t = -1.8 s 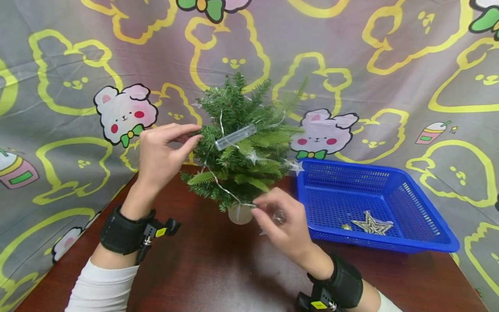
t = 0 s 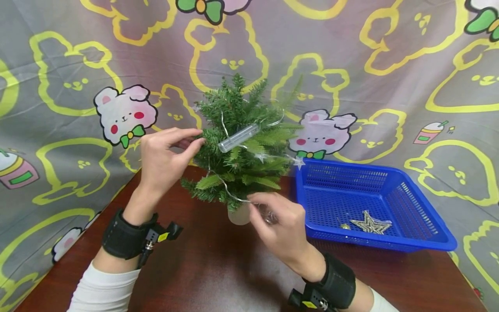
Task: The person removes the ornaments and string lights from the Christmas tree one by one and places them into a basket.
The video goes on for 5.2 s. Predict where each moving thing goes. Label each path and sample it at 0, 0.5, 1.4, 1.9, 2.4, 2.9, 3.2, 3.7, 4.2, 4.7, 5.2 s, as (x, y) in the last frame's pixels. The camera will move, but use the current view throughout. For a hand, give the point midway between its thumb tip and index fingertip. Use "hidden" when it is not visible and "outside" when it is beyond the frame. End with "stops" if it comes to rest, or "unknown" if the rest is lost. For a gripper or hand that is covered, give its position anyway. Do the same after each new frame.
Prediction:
star string lights: (239, 198) (241, 194) (249, 190) (251, 188) (251, 188) (251, 189) (252, 187) (252, 183) (252, 178) stops
left hand: (202, 134) (204, 137) (215, 142) (217, 141) (183, 117) (195, 119) (195, 123) (192, 127) (191, 131) (191, 135) (192, 139)
right hand: (251, 202) (258, 197) (268, 189) (265, 194) (263, 190) (261, 195) (265, 192) (270, 186) (273, 178) (277, 174) (280, 183)

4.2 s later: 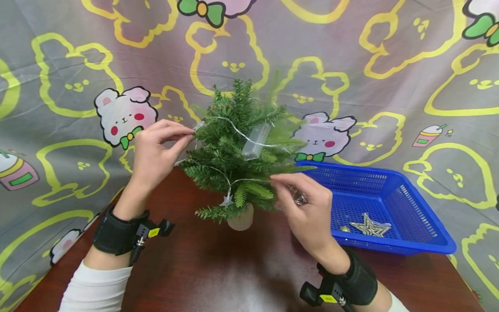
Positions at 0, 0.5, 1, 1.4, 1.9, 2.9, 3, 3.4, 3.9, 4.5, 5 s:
star string lights: (253, 180) (255, 179) (257, 182) (256, 189) (252, 201) (254, 194) (254, 194) (254, 192) (256, 188) (256, 185) (260, 189)
left hand: (192, 133) (192, 137) (193, 141) (194, 142) (196, 146) (204, 152) (203, 153) (203, 155) (204, 158) (208, 161) (212, 167)
right hand: (274, 180) (278, 176) (281, 185) (281, 196) (274, 202) (261, 200) (262, 200) (263, 203) (268, 195) (270, 186) (281, 188)

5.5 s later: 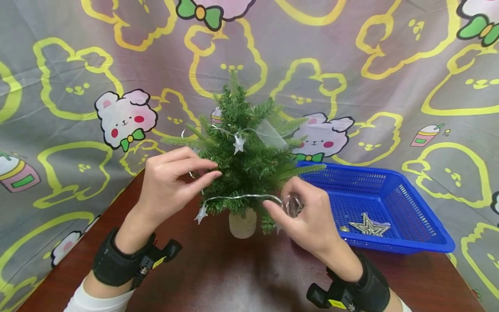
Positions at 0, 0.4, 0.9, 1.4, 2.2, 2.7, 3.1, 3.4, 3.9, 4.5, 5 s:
star string lights: (259, 196) (260, 195) (261, 196) (261, 193) (264, 192) (265, 193) (266, 193) (266, 193) (267, 196) (267, 203) (268, 203)
left hand: (217, 171) (206, 152) (175, 129) (189, 145) (193, 158) (195, 162) (195, 164) (196, 163) (197, 165) (201, 169) (203, 171)
right hand: (276, 204) (280, 201) (276, 197) (277, 191) (286, 185) (289, 184) (288, 184) (287, 186) (290, 192) (285, 192) (283, 200)

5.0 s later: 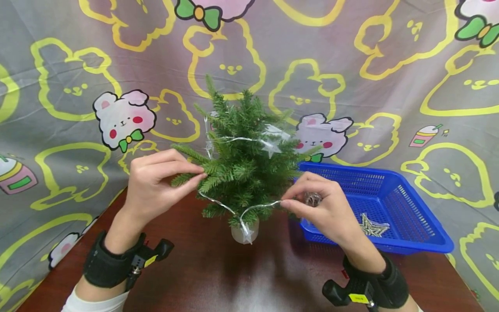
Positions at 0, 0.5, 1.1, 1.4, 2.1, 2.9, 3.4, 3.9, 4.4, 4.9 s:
star string lights: (267, 205) (269, 201) (271, 210) (266, 222) (273, 215) (272, 215) (271, 216) (270, 216) (272, 213) (274, 212)
left hand: (203, 172) (206, 175) (216, 179) (220, 182) (230, 184) (179, 137) (186, 108) (202, 111) (198, 124) (198, 127)
right hand: (283, 201) (286, 195) (279, 210) (283, 212) (296, 195) (294, 191) (297, 192) (288, 203) (293, 191) (295, 191)

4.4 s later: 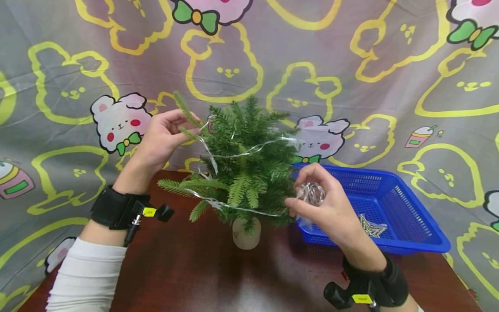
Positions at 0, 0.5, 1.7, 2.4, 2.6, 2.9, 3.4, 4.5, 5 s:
star string lights: (271, 214) (273, 213) (276, 209) (276, 208) (276, 208) (278, 210) (280, 219) (282, 214) (286, 212)
left hand: (197, 126) (197, 129) (197, 138) (198, 141) (198, 142) (199, 143) (199, 146) (202, 153) (204, 156)
right hand: (291, 192) (293, 192) (305, 184) (316, 186) (315, 187) (315, 197) (312, 206) (308, 218) (314, 210)

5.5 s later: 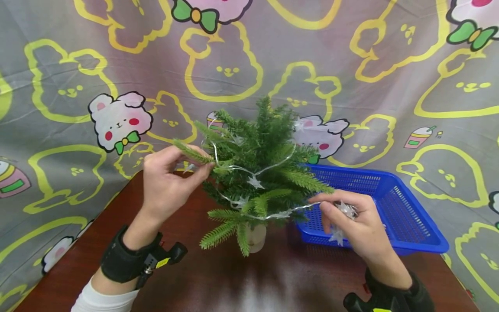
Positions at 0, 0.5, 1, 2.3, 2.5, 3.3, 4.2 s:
star string lights: (290, 211) (293, 213) (292, 224) (284, 240) (286, 240) (288, 240) (288, 243)
left hand: (208, 159) (213, 163) (214, 163) (226, 171) (229, 173) (211, 159) (197, 139)
right hand: (319, 203) (321, 207) (325, 207) (298, 246) (301, 242) (305, 234) (296, 256)

